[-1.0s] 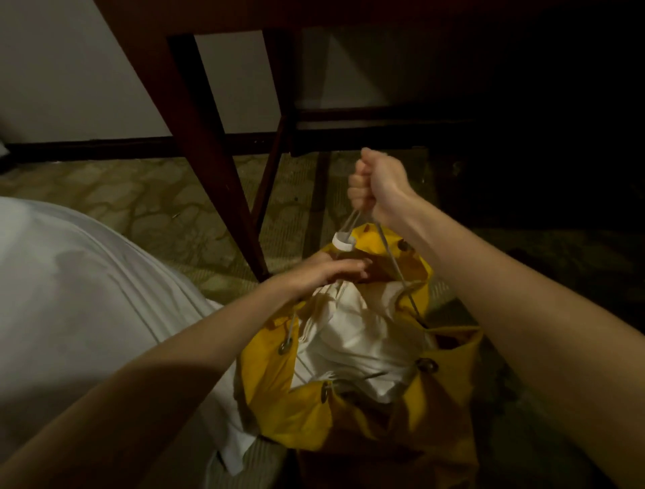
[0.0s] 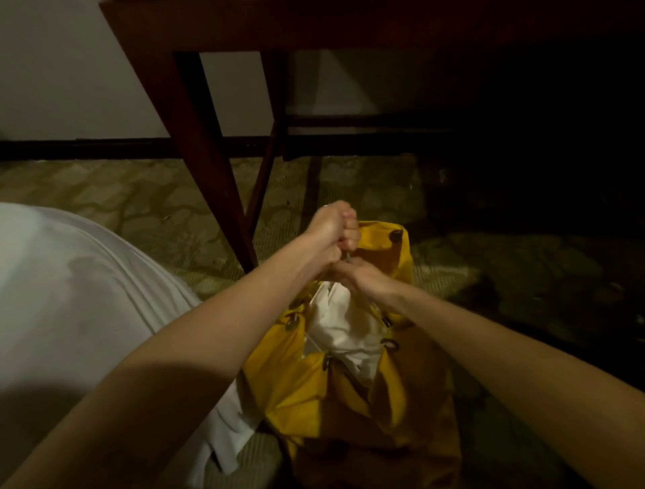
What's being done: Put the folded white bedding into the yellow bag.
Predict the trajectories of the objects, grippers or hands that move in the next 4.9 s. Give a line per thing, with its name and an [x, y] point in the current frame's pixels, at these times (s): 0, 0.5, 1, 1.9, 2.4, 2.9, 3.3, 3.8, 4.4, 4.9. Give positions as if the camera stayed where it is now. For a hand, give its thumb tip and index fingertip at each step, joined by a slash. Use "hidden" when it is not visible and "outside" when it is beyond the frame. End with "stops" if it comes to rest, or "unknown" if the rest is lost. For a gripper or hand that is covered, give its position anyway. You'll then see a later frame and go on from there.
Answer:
yellow drawstring bag: [355, 373] [351, 367] [360, 369] [352, 377] [353, 383] [352, 383] [355, 381] [356, 390] [356, 388] [345, 383]
left hand: [345, 213]/[343, 217] [335, 175]/[338, 190] [389, 257]/[361, 227] [351, 350]/[327, 346] unknown
right hand: [326, 269]/[313, 278] [332, 234]/[338, 247] [391, 199]/[377, 221] [375, 199]/[373, 210] [369, 214]/[366, 221] [368, 220]/[362, 229] [346, 278]/[343, 297] [350, 255]/[357, 251] [358, 266]/[358, 275] [336, 229]/[342, 230]

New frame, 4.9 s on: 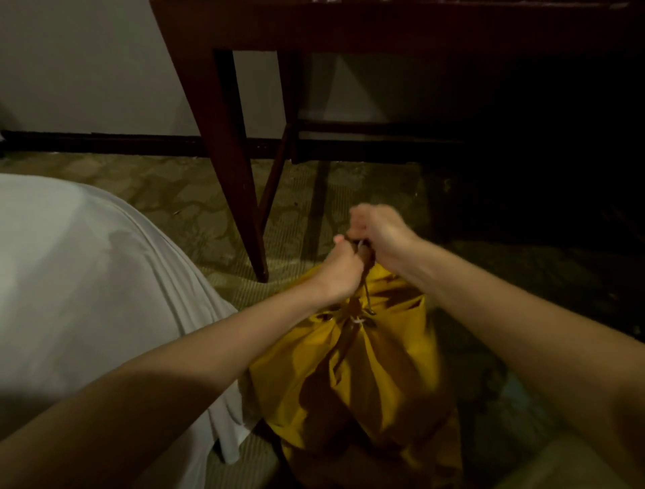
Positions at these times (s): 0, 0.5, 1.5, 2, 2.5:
yellow drawstring bag: [358, 368] [350, 345] [349, 335] [344, 321] [341, 315]
left hand: [367, 247]/[370, 258] [355, 240]/[362, 254] [338, 250]/[343, 263] [325, 230]/[316, 237] [307, 218]/[306, 232]
right hand: [353, 222]/[361, 221] [355, 175]/[364, 182] [343, 204]/[337, 218] [339, 211]/[339, 223] [322, 205]/[328, 214]

